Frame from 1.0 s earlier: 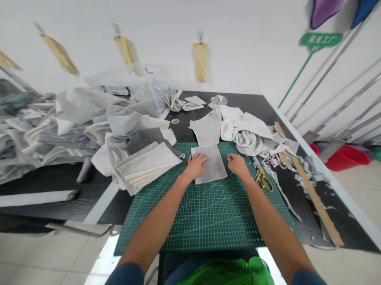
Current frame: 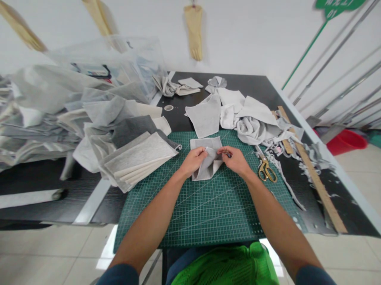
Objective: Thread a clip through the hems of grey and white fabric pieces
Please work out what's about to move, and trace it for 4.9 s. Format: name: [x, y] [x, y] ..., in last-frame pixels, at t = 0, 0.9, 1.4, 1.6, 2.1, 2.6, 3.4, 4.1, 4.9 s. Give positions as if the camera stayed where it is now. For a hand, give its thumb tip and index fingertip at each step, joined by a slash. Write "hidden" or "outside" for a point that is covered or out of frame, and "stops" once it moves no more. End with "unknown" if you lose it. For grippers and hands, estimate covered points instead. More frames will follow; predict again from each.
grey hemmed fabric piece: [207, 160] [211, 179] [211, 180] [210, 179] [208, 180] [208, 181] [208, 181] [208, 179] [210, 176]
small black thread snips: [228, 154] [229, 154] [231, 151] [226, 153] [219, 155] [218, 155] [222, 155] [218, 156] [226, 153]
left hand: [209, 153]/[207, 158] [208, 152]/[208, 152] [212, 156]/[212, 156] [210, 153]/[211, 153] [210, 152]/[211, 151] [211, 153]/[212, 152] [210, 152]/[211, 153] [210, 152]/[212, 152] [206, 149]/[207, 150]
right hand: [223, 156]/[217, 152] [220, 155]/[218, 157] [220, 150]/[219, 152] [218, 153]/[219, 146] [212, 157]/[211, 149] [214, 156]/[210, 149] [217, 154]/[214, 148] [215, 155]/[210, 151] [219, 152]/[219, 146]

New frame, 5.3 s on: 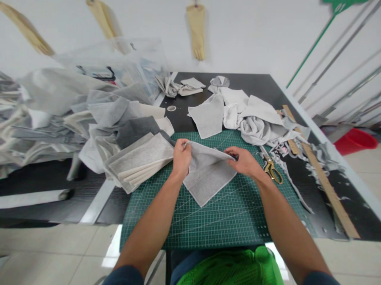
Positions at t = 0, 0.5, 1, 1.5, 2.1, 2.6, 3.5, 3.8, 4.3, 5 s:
grey hemmed fabric piece: [208, 170] [209, 173] [205, 181] [206, 182] stops
small black thread snips: [235, 157] [235, 149] [229, 153] [227, 153] [223, 155] [223, 154] stops
left hand: [190, 147]/[190, 143] [188, 153]/[193, 144] [216, 156]/[215, 159] [212, 151]/[213, 151] stops
right hand: [228, 161]/[223, 154] [228, 153]/[229, 147] [223, 152]/[223, 154] [221, 155]/[220, 147] [219, 155]/[216, 148] [220, 154]/[217, 148] stops

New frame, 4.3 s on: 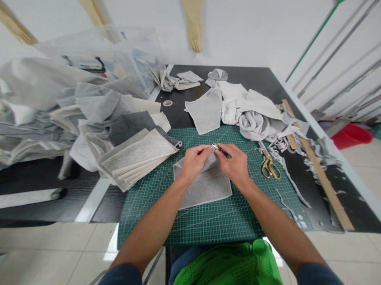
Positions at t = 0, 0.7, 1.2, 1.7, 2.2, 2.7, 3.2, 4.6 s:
grey hemmed fabric piece: [206, 180] [206, 180] [206, 176] [206, 176] [204, 174] [209, 171] [213, 180] [204, 169]
small black thread snips: [223, 151] [224, 151] [230, 150] [235, 150] [223, 155] [231, 149] stops
left hand: [213, 150]/[215, 148] [212, 150]/[214, 148] [204, 144]/[205, 146] [203, 144]/[203, 145] [194, 137]/[192, 140] [186, 141]/[182, 137] [218, 160]/[218, 154] [211, 149]/[209, 145]

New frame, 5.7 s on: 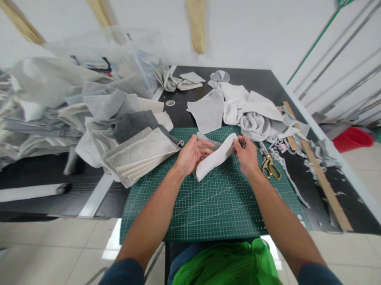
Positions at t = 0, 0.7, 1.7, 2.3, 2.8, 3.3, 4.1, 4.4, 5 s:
grey hemmed fabric piece: [214, 156] [219, 152] [207, 153] [208, 151] [211, 154] stops
small black thread snips: [242, 143] [247, 141] [236, 146] [228, 151] [229, 155] [228, 154] [222, 153] stops
left hand: [196, 134]/[213, 147] [209, 156]/[213, 150] [198, 150]/[200, 143] [193, 132]/[199, 134] [213, 155]/[213, 153] stops
right hand: [234, 139]/[234, 142] [241, 137]/[239, 140] [228, 144]/[225, 142] [219, 151]/[218, 149] [219, 154]/[218, 155] [218, 154]/[217, 154] [217, 156]/[214, 148] stops

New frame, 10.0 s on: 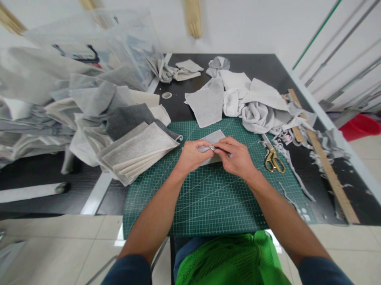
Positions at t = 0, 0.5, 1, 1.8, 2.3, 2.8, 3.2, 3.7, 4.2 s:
grey hemmed fabric piece: [211, 147] [211, 147] [215, 146] [207, 142] [211, 140] [213, 138] [211, 138] [201, 151] [147, 143]
small black thread snips: [221, 150] [221, 150] [228, 146] [238, 141] [241, 137] [246, 137] [241, 138] [236, 130] [177, 122]
left hand: [211, 151]/[214, 149] [212, 151]/[214, 149] [207, 145]/[207, 145] [194, 132]/[191, 131] [183, 126]/[187, 132] [194, 135]/[191, 123] [189, 136]/[192, 131] [174, 128]/[174, 131] unknown

